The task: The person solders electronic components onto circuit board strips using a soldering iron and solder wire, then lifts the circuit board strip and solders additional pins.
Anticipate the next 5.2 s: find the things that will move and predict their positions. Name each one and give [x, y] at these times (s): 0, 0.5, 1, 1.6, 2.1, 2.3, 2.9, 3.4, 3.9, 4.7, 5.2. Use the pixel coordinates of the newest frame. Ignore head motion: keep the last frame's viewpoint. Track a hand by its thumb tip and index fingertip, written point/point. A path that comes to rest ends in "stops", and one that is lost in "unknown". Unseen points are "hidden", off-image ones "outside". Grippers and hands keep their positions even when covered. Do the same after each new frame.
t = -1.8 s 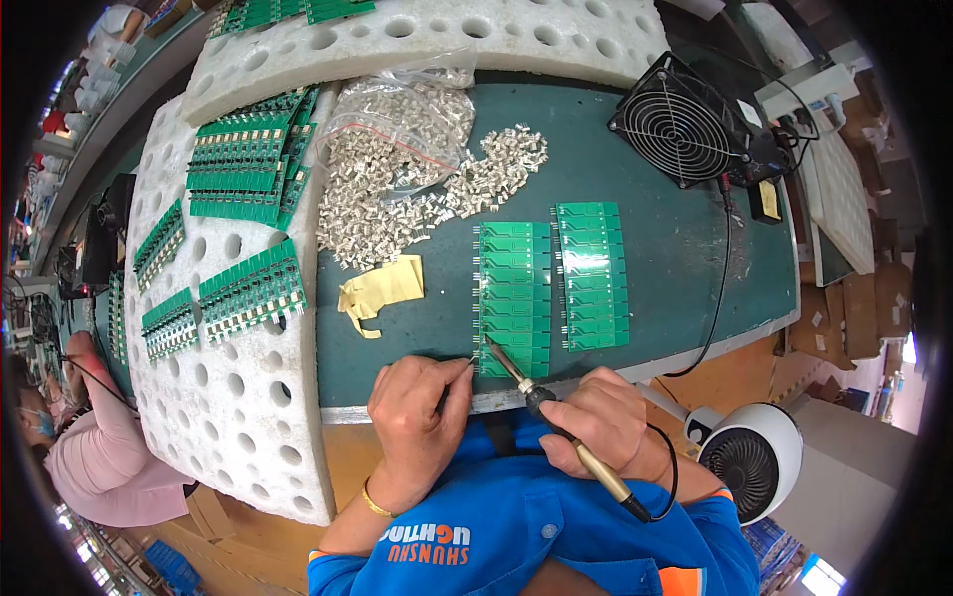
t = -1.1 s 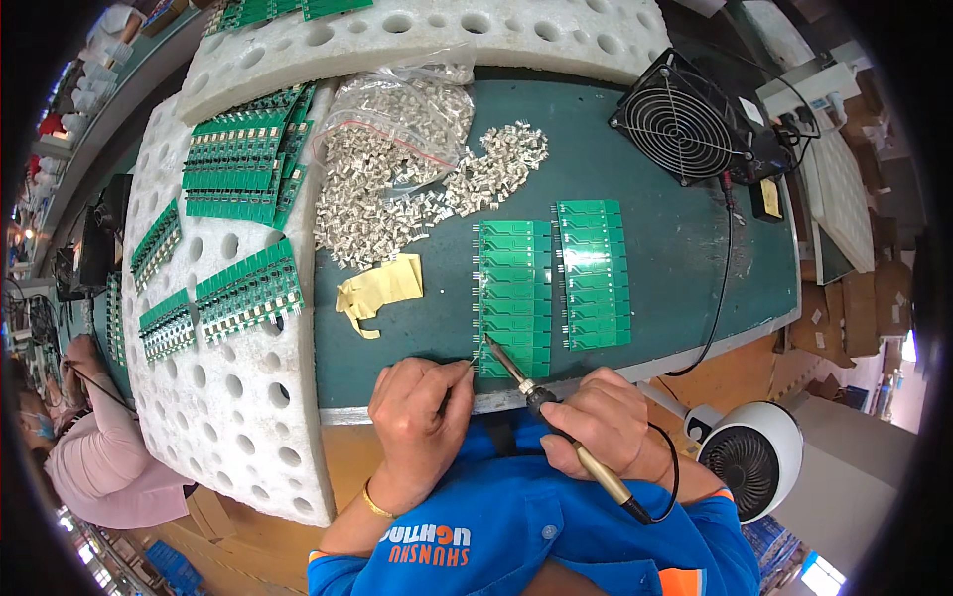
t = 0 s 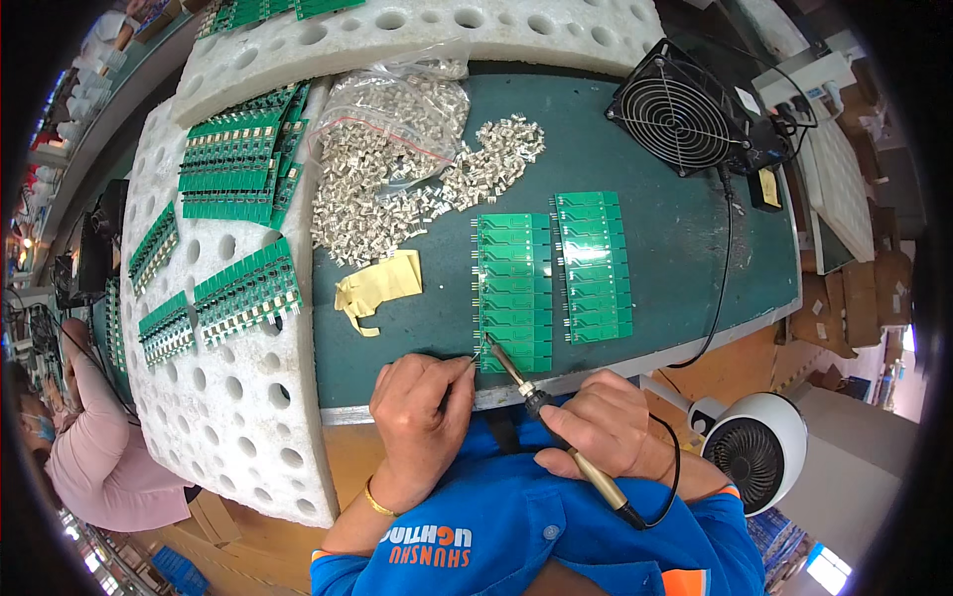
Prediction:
right hand: [524, 454]/[543, 411] [526, 465]/[543, 411] [524, 458]/[543, 414] [541, 448]/[557, 410] [542, 450]/[553, 419] [539, 454]/[550, 417] [529, 453]/[545, 419] [539, 440]/[548, 416] [532, 463]/[546, 420] [522, 487]/[539, 429] [523, 487]/[540, 430]

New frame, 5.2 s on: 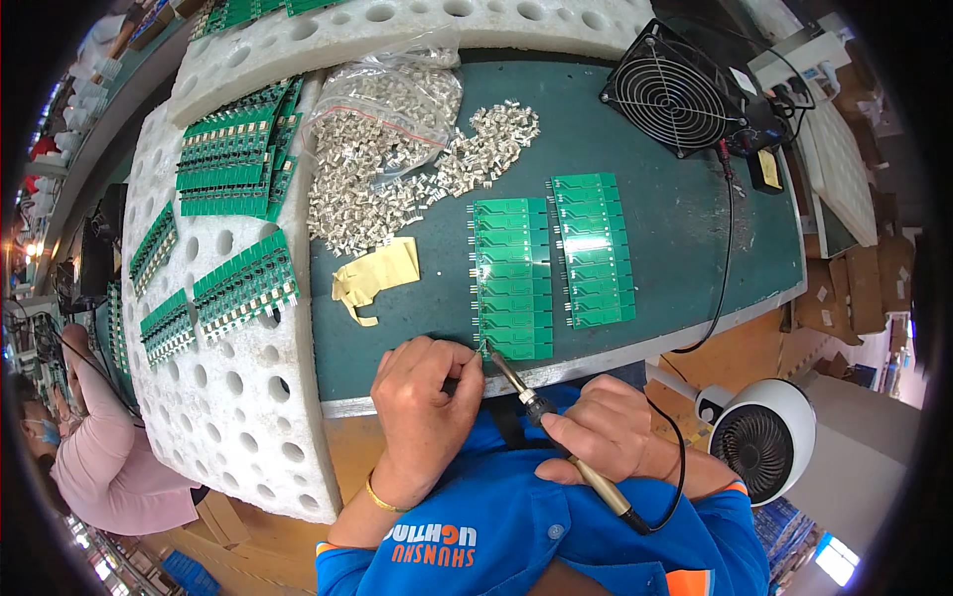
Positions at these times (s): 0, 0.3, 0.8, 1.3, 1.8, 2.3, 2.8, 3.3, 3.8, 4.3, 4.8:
soldering iron: [563, 438] [565, 437] [566, 435] [584, 430] [579, 421] [596, 418] [589, 427] [571, 436] stops
solder wire: [481, 349] [481, 347] [480, 349] [416, 359] [427, 360] [419, 360] [462, 367] [468, 363] stops
left hand: [470, 361]/[466, 369] [467, 358]/[463, 365] [468, 358]/[461, 363] [420, 365]/[414, 370] [415, 364]/[412, 369] [408, 366]/[404, 363] [451, 378]/[442, 381] [456, 376]/[450, 382] [459, 373]/[456, 382] [466, 377]/[462, 383] [467, 375]/[463, 383]
right hand: [528, 477]/[544, 418] [532, 474]/[545, 416] [528, 464]/[547, 419] [552, 459]/[565, 410] [552, 424]/[557, 399] [575, 412]/[577, 394] [568, 427]/[570, 407] [538, 455]/[553, 416] stops

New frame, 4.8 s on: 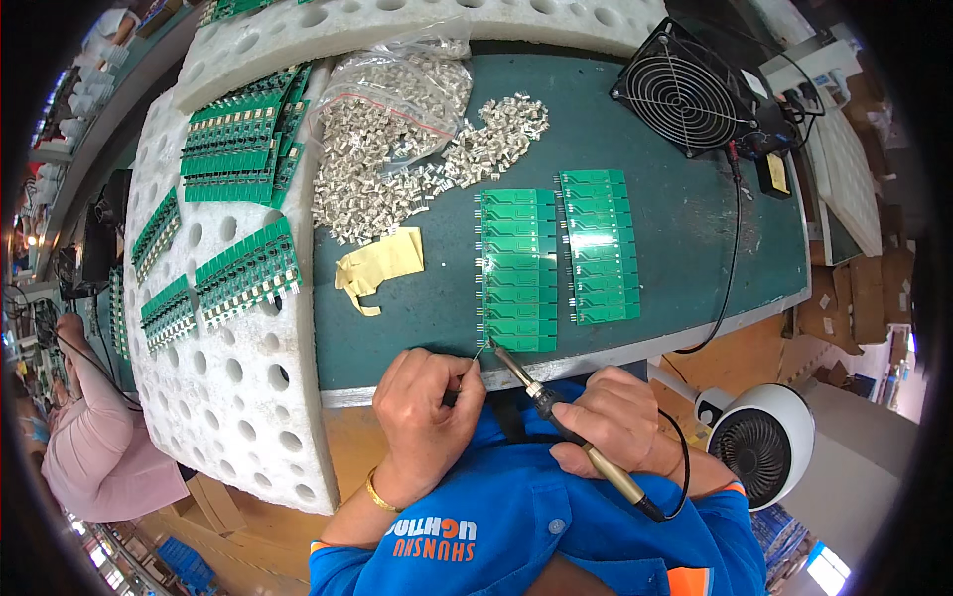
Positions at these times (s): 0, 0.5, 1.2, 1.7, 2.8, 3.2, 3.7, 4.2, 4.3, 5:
soldering iron: [572, 431] [567, 439] [568, 442] [587, 430] [617, 369] [621, 382] [613, 377] stops
left hand: [469, 368]/[465, 375] [467, 366]/[464, 378] [466, 367]/[462, 377] [464, 369]/[462, 377] [465, 374]/[462, 379] [461, 368]/[459, 373] [464, 365]/[463, 365] [464, 364]/[463, 360] [465, 364]/[463, 360] [458, 358]/[456, 358]
right hand: [537, 448]/[555, 409] [526, 467]/[551, 419] [536, 473]/[553, 421] [564, 434]/[568, 422] [600, 386]/[588, 379] [598, 399]/[601, 373] [586, 388]/[593, 365] stops

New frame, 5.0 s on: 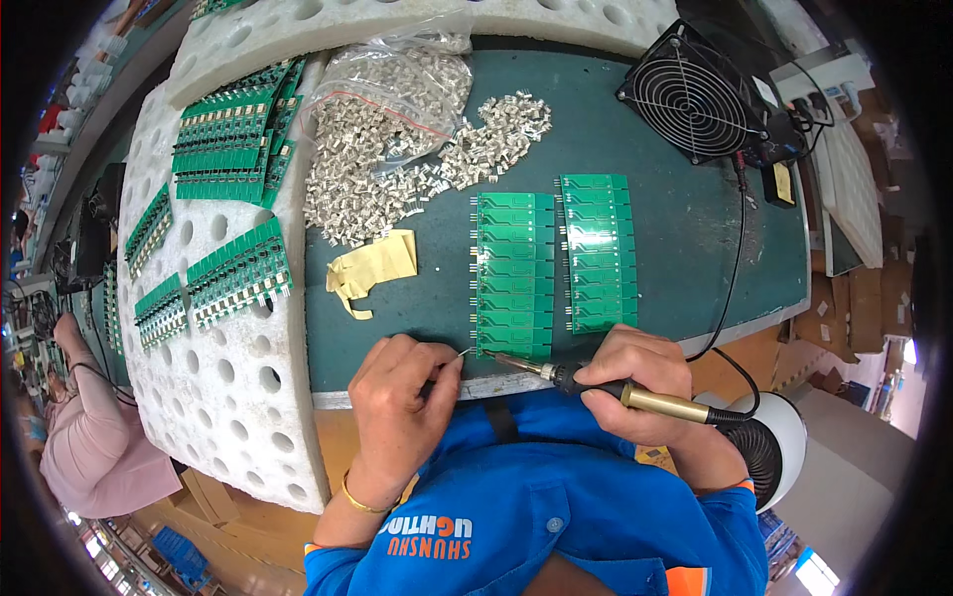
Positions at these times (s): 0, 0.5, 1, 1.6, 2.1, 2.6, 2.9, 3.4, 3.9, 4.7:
soldering iron: [608, 387] [625, 395] [628, 383] [644, 353] [651, 342] [662, 305] [652, 283] [634, 255] [614, 280] [592, 311]
solder wire: [463, 353] [449, 354] hidden hidden [357, 337] [419, 292] [431, 285] [466, 263] [462, 291] [488, 310]
left hand: [451, 363]/[448, 363] [434, 360]/[429, 364] [396, 356]/[384, 360] [348, 346]/[349, 353] [358, 343]/[359, 350] [413, 306]/[403, 311] [425, 299]/[414, 301] [457, 275]/[451, 274] [467, 287]/[456, 277] [500, 310]/[480, 261]
right hand: [579, 395]/[584, 379] [597, 402]/[604, 386] [610, 387]/[618, 361] [630, 356]/[632, 331] [637, 346]/[636, 322] [649, 312]/[646, 287] [637, 291]/[636, 265] [603, 263]/[608, 236] [583, 288]/[589, 262] [554, 330]/[571, 284]

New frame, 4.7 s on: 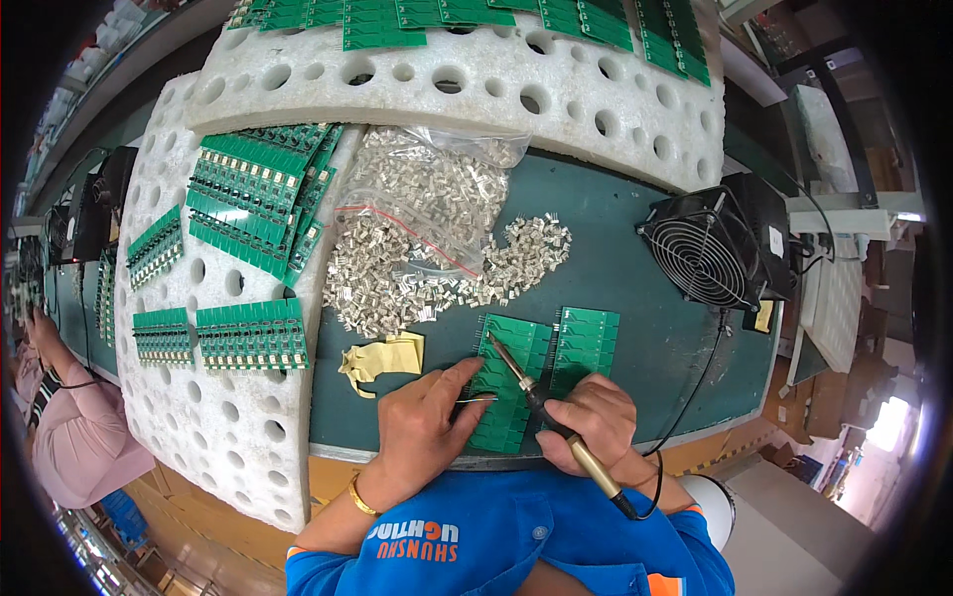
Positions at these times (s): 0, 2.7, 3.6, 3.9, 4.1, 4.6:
soldering iron: [561, 426] [599, 388] [618, 390] [625, 388] [592, 402] [549, 411]
solder wire: [475, 399] hidden [489, 400] [470, 395] [450, 399] hidden
right hand: [527, 432]/[549, 404] [572, 393]/[567, 379] [586, 386]/[588, 379] [595, 398]/[606, 377] [562, 444]/[573, 408] [533, 443]/[530, 420]

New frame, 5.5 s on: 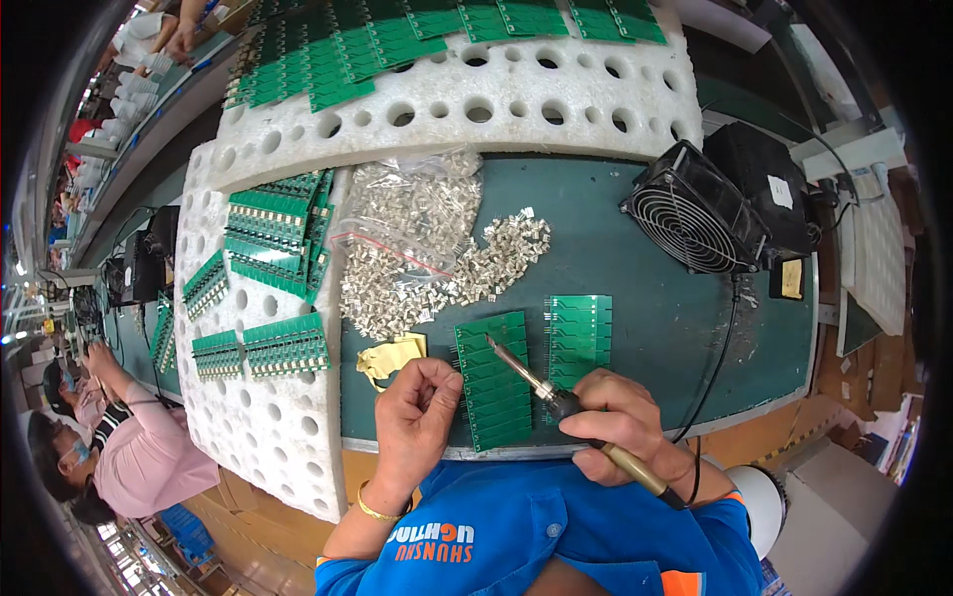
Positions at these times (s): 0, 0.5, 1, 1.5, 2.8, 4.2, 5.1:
soldering iron: [584, 422] [575, 446] [579, 445] [583, 415] [590, 375] [580, 371] [572, 369]
green circuit board panel: [496, 381] [486, 398] [483, 402] [478, 407] [495, 370] [488, 364] [482, 361]
left hand: [457, 377]/[454, 380] [444, 390]/[443, 391] [442, 392]/[441, 393] [425, 390]/[431, 389] [443, 376]/[446, 372] [435, 355]/[442, 352] [426, 349]/[436, 353]
right hand: [557, 456]/[560, 424] [553, 472]/[550, 442] [557, 474]/[556, 441] [547, 462]/[555, 413] [547, 379]/[563, 378] [542, 372]/[550, 367] [537, 363]/[541, 357]

